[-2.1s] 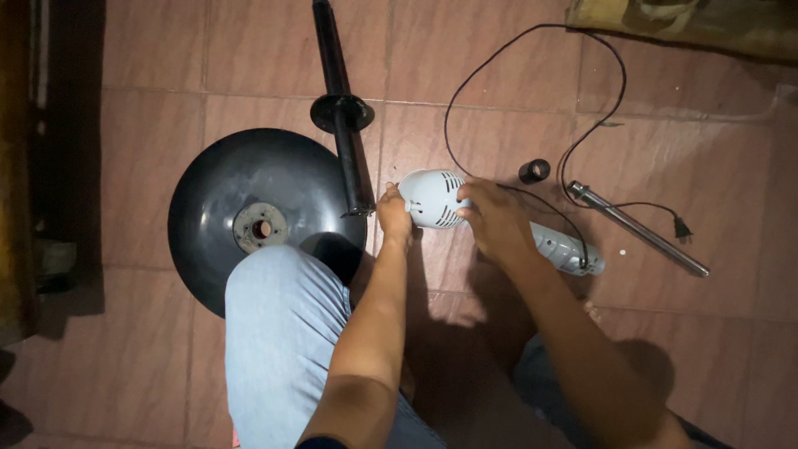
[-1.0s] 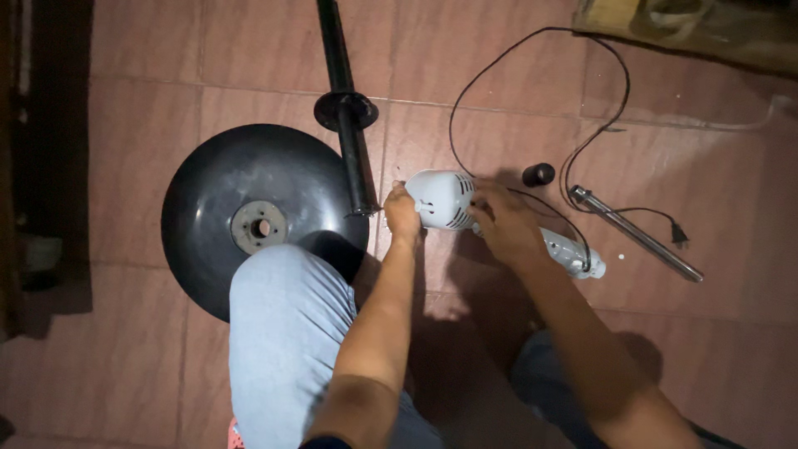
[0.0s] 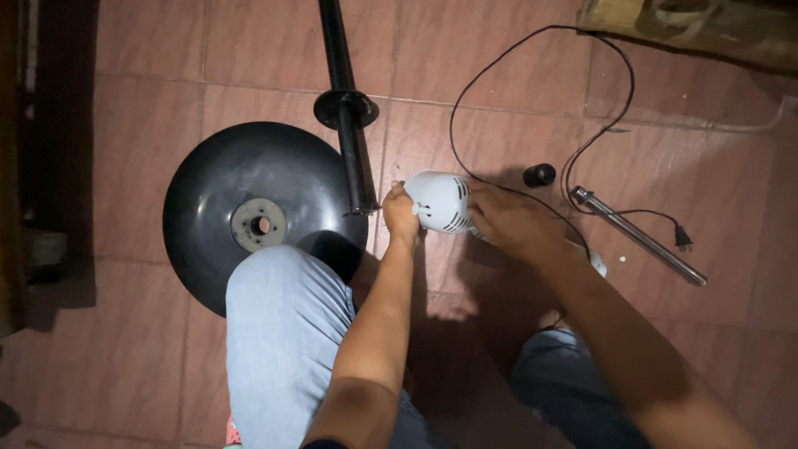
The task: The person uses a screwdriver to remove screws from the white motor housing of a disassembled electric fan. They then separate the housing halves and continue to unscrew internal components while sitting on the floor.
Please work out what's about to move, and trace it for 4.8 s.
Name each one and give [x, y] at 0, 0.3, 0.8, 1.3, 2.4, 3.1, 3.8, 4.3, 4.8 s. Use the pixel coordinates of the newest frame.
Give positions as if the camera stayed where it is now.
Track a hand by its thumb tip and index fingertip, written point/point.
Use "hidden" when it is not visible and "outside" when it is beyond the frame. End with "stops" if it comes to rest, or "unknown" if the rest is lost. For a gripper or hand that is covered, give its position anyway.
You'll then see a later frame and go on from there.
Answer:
right hand: [470, 216]/[472, 204] [468, 220]/[469, 205] [461, 224]/[469, 201] [462, 221]/[477, 214] [473, 215]/[478, 205] [482, 212]/[480, 199] [488, 218]/[486, 208] [477, 236]/[478, 222] [459, 239]/[470, 177]

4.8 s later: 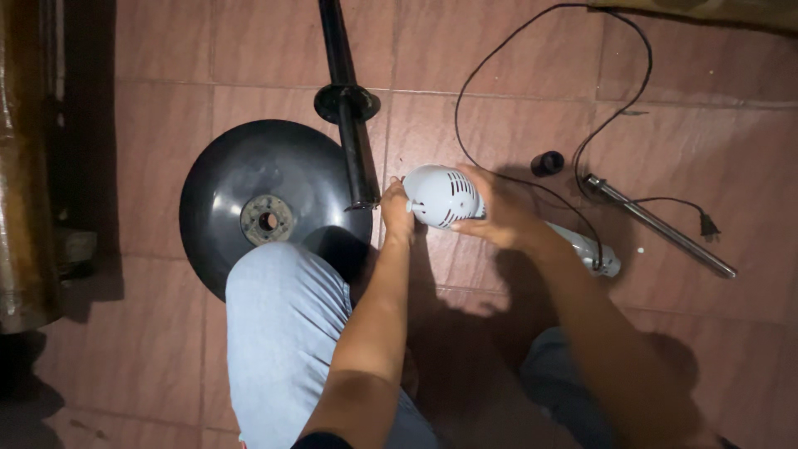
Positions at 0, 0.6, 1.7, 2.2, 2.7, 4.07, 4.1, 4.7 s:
left hand: [394, 178]/[415, 185] [392, 176]/[414, 182] [392, 177]/[412, 178] [397, 170]/[413, 176] [396, 171]/[417, 178] [419, 213]/[419, 206] [418, 212]/[419, 204] [401, 181]/[417, 181]
right hand: [459, 230]/[468, 166] [501, 234]/[500, 196] [457, 230]/[443, 185] [467, 193]/[462, 155] [459, 212]/[469, 150] stops

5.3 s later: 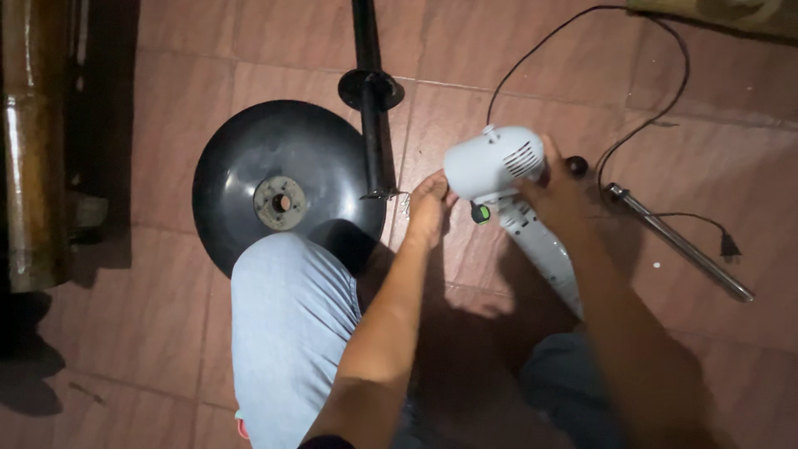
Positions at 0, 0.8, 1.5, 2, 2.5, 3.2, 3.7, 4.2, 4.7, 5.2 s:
white fan motor housing with control column and cord: [501, 177] [512, 172] [548, 162] [545, 174] [542, 174] [596, 169] [585, 166] [538, 165] [545, 164] [554, 170]
left hand: [441, 179]/[455, 173] [438, 218]/[435, 217] [554, 207]/[528, 159] [615, 231]/[627, 187] [603, 241]/[627, 207] [542, 293]/[546, 292] [480, 148]/[489, 146] [476, 150]/[493, 156] [494, 148]/[500, 138] [526, 162]/[529, 149]
right hand: [515, 185]/[546, 138] [534, 171]/[555, 133] [591, 153]/[566, 145] [567, 184]/[548, 193] [553, 188]/[542, 201] [626, 160]/[620, 176] [645, 156]/[614, 148] [548, 165]/[575, 124] [558, 184]/[584, 139] [541, 203]/[589, 133]

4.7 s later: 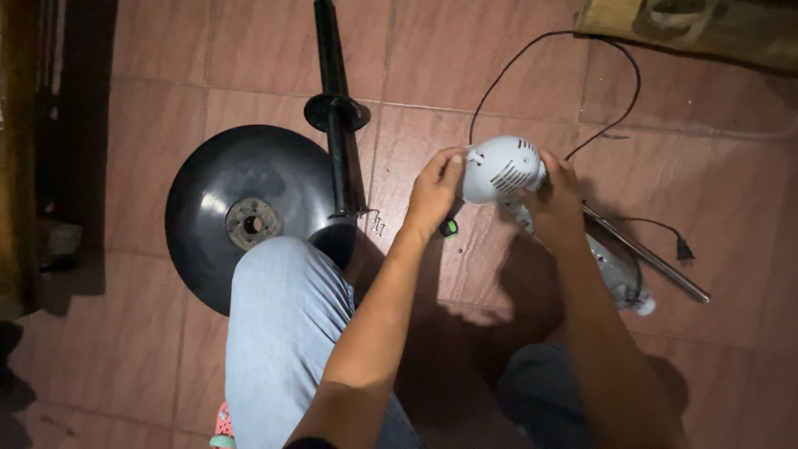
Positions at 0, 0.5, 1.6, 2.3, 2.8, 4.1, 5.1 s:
white fan motor housing with control column and cord: [507, 177] [516, 183] [567, 166] [528, 179] [552, 185] [555, 194] [551, 204]
stubby green and black screwdriver: [448, 227] [448, 227] [448, 227] [448, 227] [448, 227] [523, 178] [519, 185]
left hand: [459, 163]/[464, 153] [489, 176]/[492, 164] [595, 220]/[610, 191] [544, 199]/[546, 171] [472, 141]/[471, 150] [506, 194]/[531, 175] [520, 194]/[513, 182]
right hand: [520, 196]/[542, 153] [506, 214]/[546, 147] [589, 224]/[624, 143] [545, 217]/[579, 141] [563, 196]/[604, 153] [550, 206]/[589, 163] [537, 216]/[573, 169]

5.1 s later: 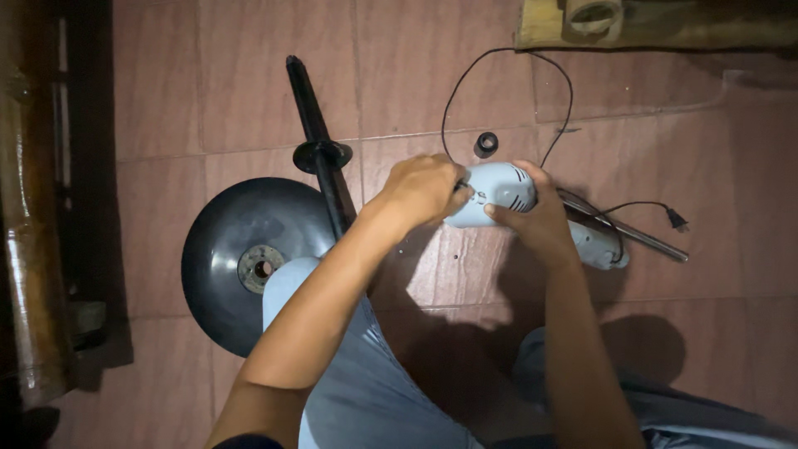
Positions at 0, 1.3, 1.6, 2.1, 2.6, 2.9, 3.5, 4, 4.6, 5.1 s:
white fan motor housing with control column and cord: [501, 200] [492, 210] [490, 215] [487, 212] [490, 214] [490, 220] [490, 249] stops
stubby green and black screwdriver: [461, 188] [445, 203] [437, 205] [438, 200] [439, 196] [442, 195] [442, 209] [443, 208] [446, 213] [445, 216]
left hand: [466, 196]/[460, 186] [433, 180]/[429, 205] [433, 197]/[430, 193] [436, 200]/[432, 189] [440, 194]/[434, 187] [444, 196]/[437, 186] [441, 203]/[437, 197] [441, 199]/[430, 198] stops
right hand: [490, 213]/[515, 163] [481, 221]/[505, 178] [478, 223]/[500, 182] [478, 220]/[498, 181] [472, 217]/[474, 193] [468, 210]/[474, 198] [467, 225]/[468, 214] stops

